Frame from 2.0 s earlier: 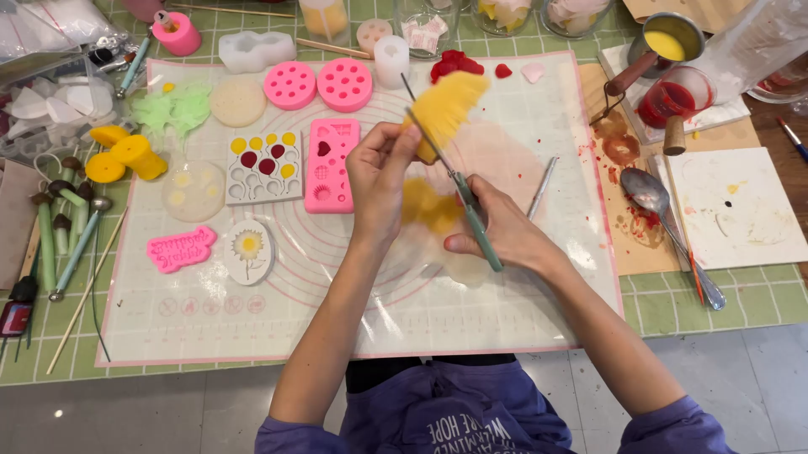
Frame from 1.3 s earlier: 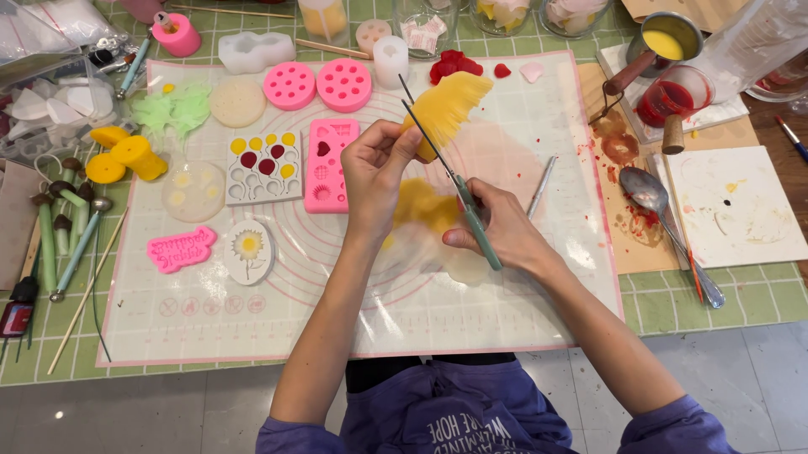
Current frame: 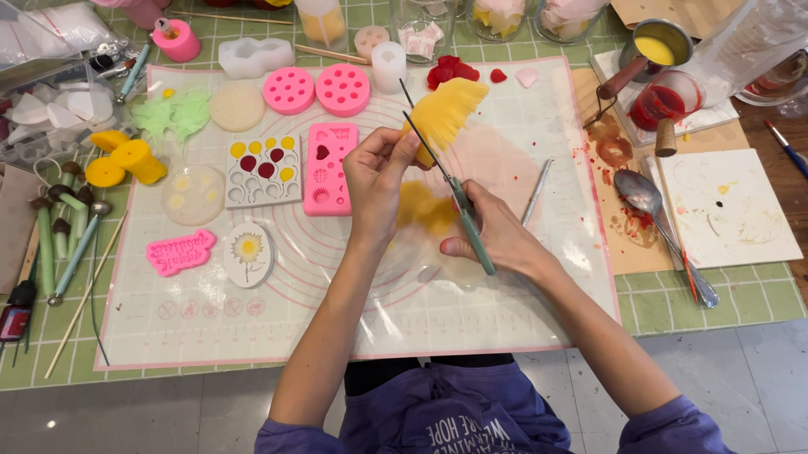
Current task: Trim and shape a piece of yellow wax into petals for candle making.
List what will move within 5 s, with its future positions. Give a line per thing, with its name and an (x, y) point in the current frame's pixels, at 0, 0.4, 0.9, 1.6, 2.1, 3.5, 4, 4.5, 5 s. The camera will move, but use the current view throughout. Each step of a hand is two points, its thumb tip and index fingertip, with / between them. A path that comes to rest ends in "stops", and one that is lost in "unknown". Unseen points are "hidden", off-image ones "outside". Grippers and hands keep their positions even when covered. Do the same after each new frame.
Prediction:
fringed yellow wax piece: (444, 113) (444, 113) (436, 114) (429, 105) (446, 113) stops
right hand: (437, 253)/(460, 208) (440, 253)/(464, 203) (439, 255)/(466, 202) (438, 257)/(462, 198) (440, 255)/(465, 204) (444, 236)/(465, 221) (445, 232)/(465, 224) (447, 249)/(469, 219) (447, 251)/(466, 216)

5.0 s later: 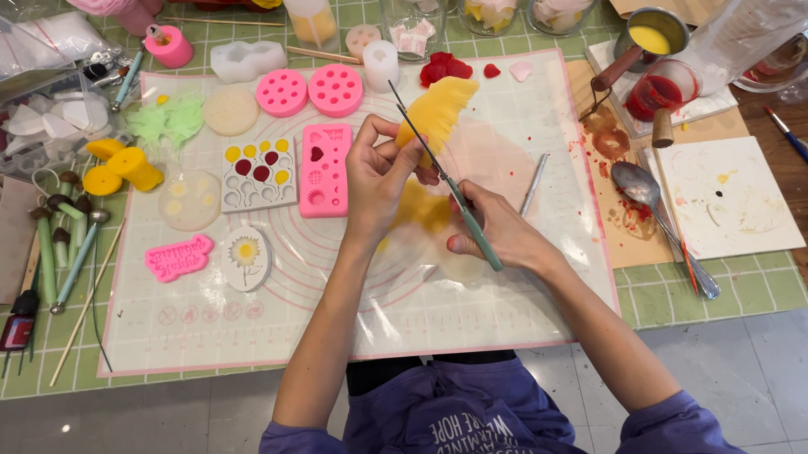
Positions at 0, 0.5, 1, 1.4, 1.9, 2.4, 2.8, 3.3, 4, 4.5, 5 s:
left hand: (418, 139)/(406, 140) (423, 142)/(408, 139) (424, 145)/(408, 139) (426, 145)/(409, 138) (407, 132)/(405, 140) (393, 135)/(387, 146) (397, 140)/(389, 150) (393, 137)/(393, 154) (391, 131)/(391, 150) (403, 129)/(402, 136) (417, 137)/(405, 137)
right hand: (443, 249)/(461, 214) (445, 250)/(461, 211) (446, 252)/(460, 210) (445, 249)/(457, 207) (439, 253)/(459, 210) (430, 260)/(457, 210) (425, 260)/(454, 207) (428, 246)/(453, 216) (434, 232)/(459, 227) (443, 233)/(453, 223) (442, 234)/(457, 220)

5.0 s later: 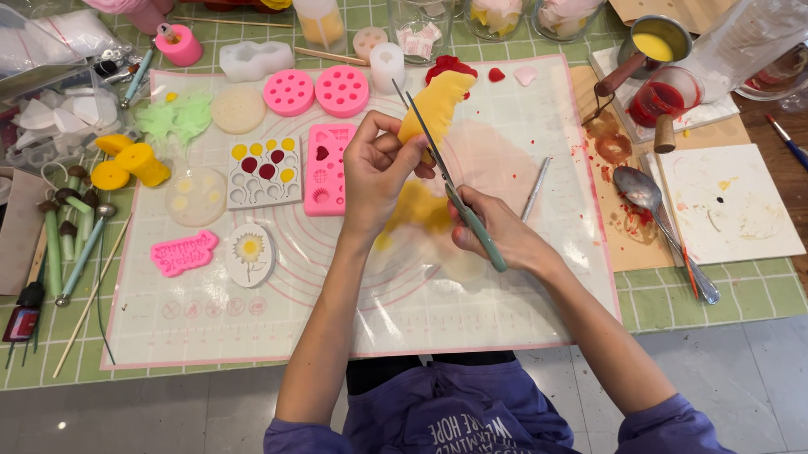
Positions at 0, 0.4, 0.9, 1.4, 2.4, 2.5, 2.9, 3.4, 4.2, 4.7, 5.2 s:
fringed yellow wax piece: (436, 108) (429, 108) (412, 98) (429, 107) (433, 108) (433, 108) (437, 105) (430, 104) (431, 105) (434, 107) (427, 110)
left hand: (420, 138)/(409, 137) (420, 138)/(405, 137) (382, 122)/(383, 132) (397, 133)/(395, 148) (395, 129)/(394, 150) (396, 129)/(396, 149) (415, 133)/(404, 141) (414, 132)/(402, 142) (395, 131)/(397, 150) (402, 131)/(398, 152) (390, 128)/(391, 155)
right hand: (444, 234)/(459, 221) (443, 235)/(454, 217) (438, 245)/(451, 216) (431, 245)/(452, 216) (436, 232)/(464, 229) (436, 231)/(459, 228) (444, 235)/(449, 221) (446, 245)/(445, 215) (432, 249)/(453, 215) (436, 241)/(459, 222) (438, 233)/(460, 229)

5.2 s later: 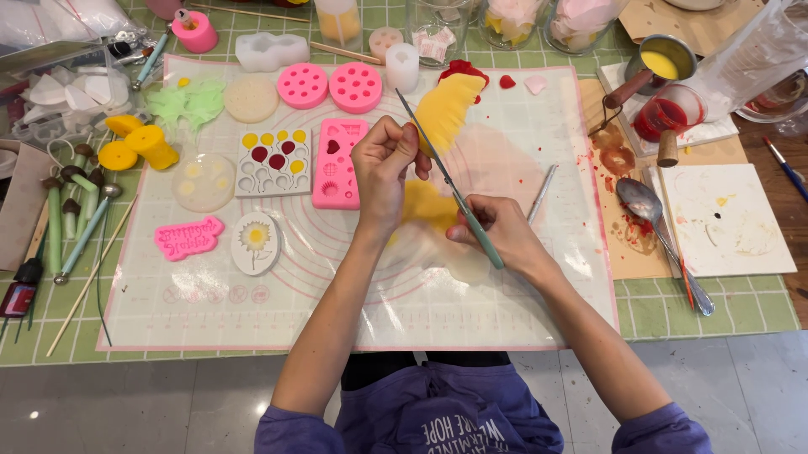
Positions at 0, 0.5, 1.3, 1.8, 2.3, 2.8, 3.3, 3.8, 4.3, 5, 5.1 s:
green-handled scissors: (452, 185) (452, 184) (455, 194) (448, 196) (452, 191) (452, 190) (469, 182) (556, 208) (605, 195) (627, 183) (614, 196)
fringed yellow wax piece: (446, 110) (444, 108) (442, 111) (434, 104) (446, 112) (441, 117) (449, 110) (519, 142) (558, 125) (460, 93) (476, 94)
left hand: (408, 125)/(407, 152) (413, 125)/(411, 147) (418, 125)/(412, 142) (396, 127)/(397, 150) (412, 131)/(408, 154) (408, 129)/(405, 156) (370, 121)/(395, 134) (506, 158)/(492, 162) (546, 146)/(538, 145) (457, 111)/(477, 105) (469, 117)/(493, 104)
right hand: (445, 233)/(467, 230) (449, 229)/(460, 231) (443, 247)/(459, 222) (432, 255)/(462, 219) (437, 244)/(463, 220) (440, 240)/(466, 230) (464, 230)/(504, 226) (556, 252)/(614, 241) (591, 256)/(650, 228) (627, 223)/(607, 229) (648, 221)/(582, 249)

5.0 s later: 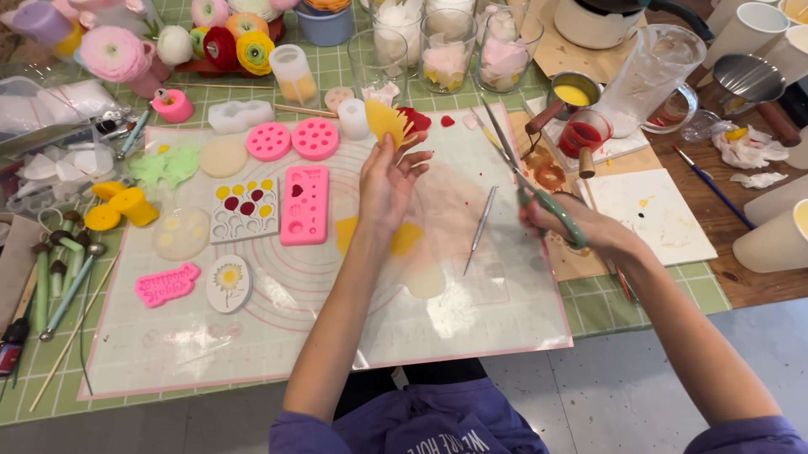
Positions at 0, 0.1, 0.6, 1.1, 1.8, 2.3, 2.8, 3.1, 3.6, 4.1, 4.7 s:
green-handled scissors: (523, 178) (507, 185) (486, 204) (468, 208) (491, 208) stops
fringed yellow wax piece: (386, 122) (396, 121) (426, 125) (400, 131) (357, 180) (347, 186) (392, 154) (397, 159) (407, 170) (404, 175) (400, 176)
left hand: (385, 136)/(403, 131) (392, 138)/(413, 128) (421, 143)/(429, 146) (397, 149)/(409, 149) (360, 203)/(362, 210) (360, 205)/(363, 198) (382, 230)/(366, 192) (386, 215)/(370, 179) (396, 173)/(395, 175) (394, 178)/(390, 154) (397, 181)/(399, 174)
right hand: (528, 210)/(526, 224) (536, 202)/(503, 239) (522, 200)/(485, 261) (511, 200)/(473, 263) (511, 243)/(527, 218) (490, 186)/(504, 180) (412, 171)/(403, 179) (418, 174)/(411, 178) (418, 176)/(410, 176) (419, 180)/(409, 178) (414, 184)/(404, 180)

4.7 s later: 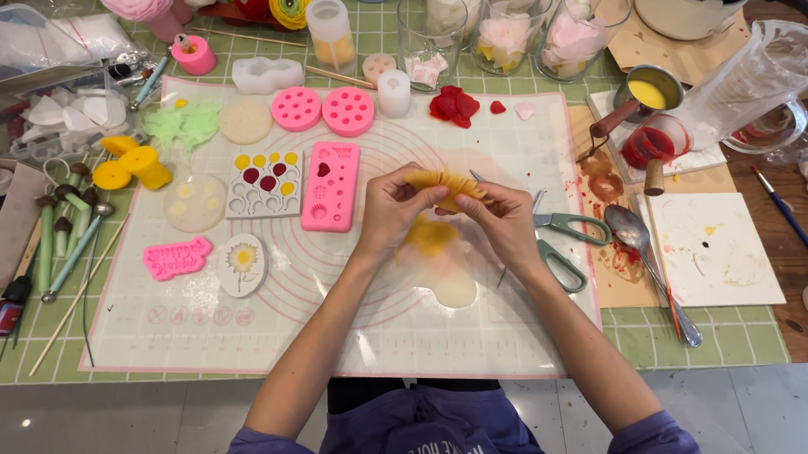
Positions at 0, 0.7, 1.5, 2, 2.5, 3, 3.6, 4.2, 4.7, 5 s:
fringed yellow wax piece: (446, 185) (450, 187) (454, 202) (454, 197) (446, 203) (449, 208) (446, 220) (456, 182) stops
left hand: (442, 191)/(444, 182) (446, 194)/(449, 181) (453, 203)/(458, 178) (432, 201)/(437, 185) (427, 198)/(433, 182) (440, 203)/(449, 181) (447, 209)/(463, 190) (436, 196)/(432, 190) (442, 201)/(431, 191) (444, 202)/(435, 196)
right hand: (462, 197)/(449, 190) (471, 189)/(468, 172) (472, 201)/(476, 188) (468, 201)/(472, 182) (490, 187)/(458, 187) (473, 206)/(454, 197) (477, 207)/(451, 209) (465, 200)/(459, 192) (462, 202)/(463, 189) (460, 204)/(464, 189)

